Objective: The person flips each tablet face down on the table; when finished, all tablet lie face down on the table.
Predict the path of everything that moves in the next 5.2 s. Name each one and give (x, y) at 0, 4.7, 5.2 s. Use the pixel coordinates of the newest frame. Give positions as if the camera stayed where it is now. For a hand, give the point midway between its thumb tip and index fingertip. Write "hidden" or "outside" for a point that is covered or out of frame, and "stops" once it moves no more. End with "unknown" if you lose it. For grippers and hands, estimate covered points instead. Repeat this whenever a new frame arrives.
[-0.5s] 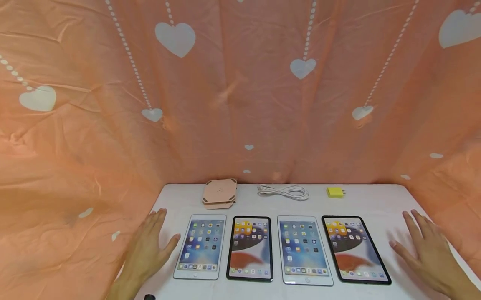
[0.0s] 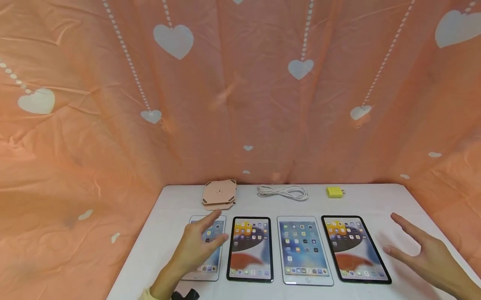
right hand: (386, 229) (367, 254) (368, 255)

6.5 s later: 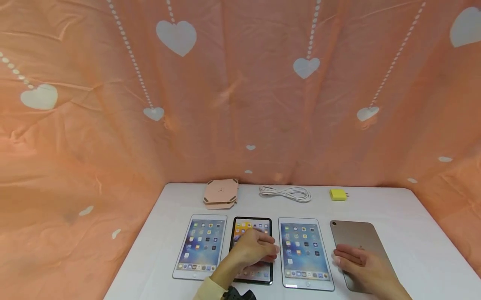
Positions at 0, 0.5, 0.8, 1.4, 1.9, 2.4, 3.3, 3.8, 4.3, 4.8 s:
white-bezel tablet with gold back: (305, 253) (305, 253) (305, 252) (311, 250) (302, 248) (294, 245) (302, 251) (305, 252) stops
left hand: (277, 247) (281, 254) (284, 254) (298, 254) (300, 240) (290, 239) (283, 244) (286, 250) (288, 253) (287, 254)
right hand: (332, 252) (323, 254) (324, 252) (322, 251) (303, 252) (295, 259) (303, 266) (311, 268) (314, 267) (315, 267)

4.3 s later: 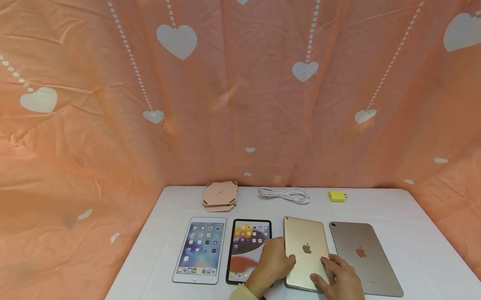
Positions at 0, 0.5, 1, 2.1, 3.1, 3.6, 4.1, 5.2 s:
black-bezel tablet with gray back: (250, 252) (250, 252) (250, 252) (250, 252) (259, 252) (261, 249) (249, 249) (252, 252)
left hand: (288, 255) (287, 256) (288, 258) (226, 254) (250, 254) (258, 255) (246, 251) (233, 249)
right hand: (314, 269) (315, 268) (316, 269) (276, 258) (269, 261) (259, 255) (250, 266) (253, 271)

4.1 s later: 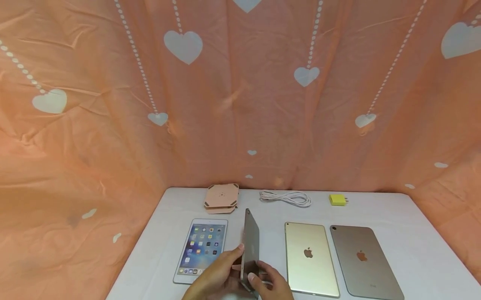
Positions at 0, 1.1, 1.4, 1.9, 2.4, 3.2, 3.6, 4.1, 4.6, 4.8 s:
black-bezel tablet with gray back: (250, 251) (253, 254) (257, 253) stops
left hand: (247, 253) (234, 251) (237, 250) (238, 249) (241, 254) (226, 254) (186, 251) (173, 249) (185, 250) (186, 251)
right hand: (250, 268) (254, 273) (258, 273) (261, 272) (261, 272) (264, 261) (250, 258) (228, 259) stops

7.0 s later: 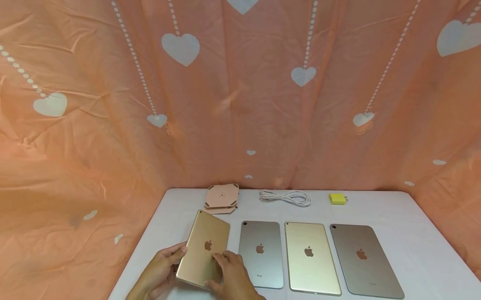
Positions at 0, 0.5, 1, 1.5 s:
right hand: (206, 269) (211, 270) (214, 272) (214, 275)

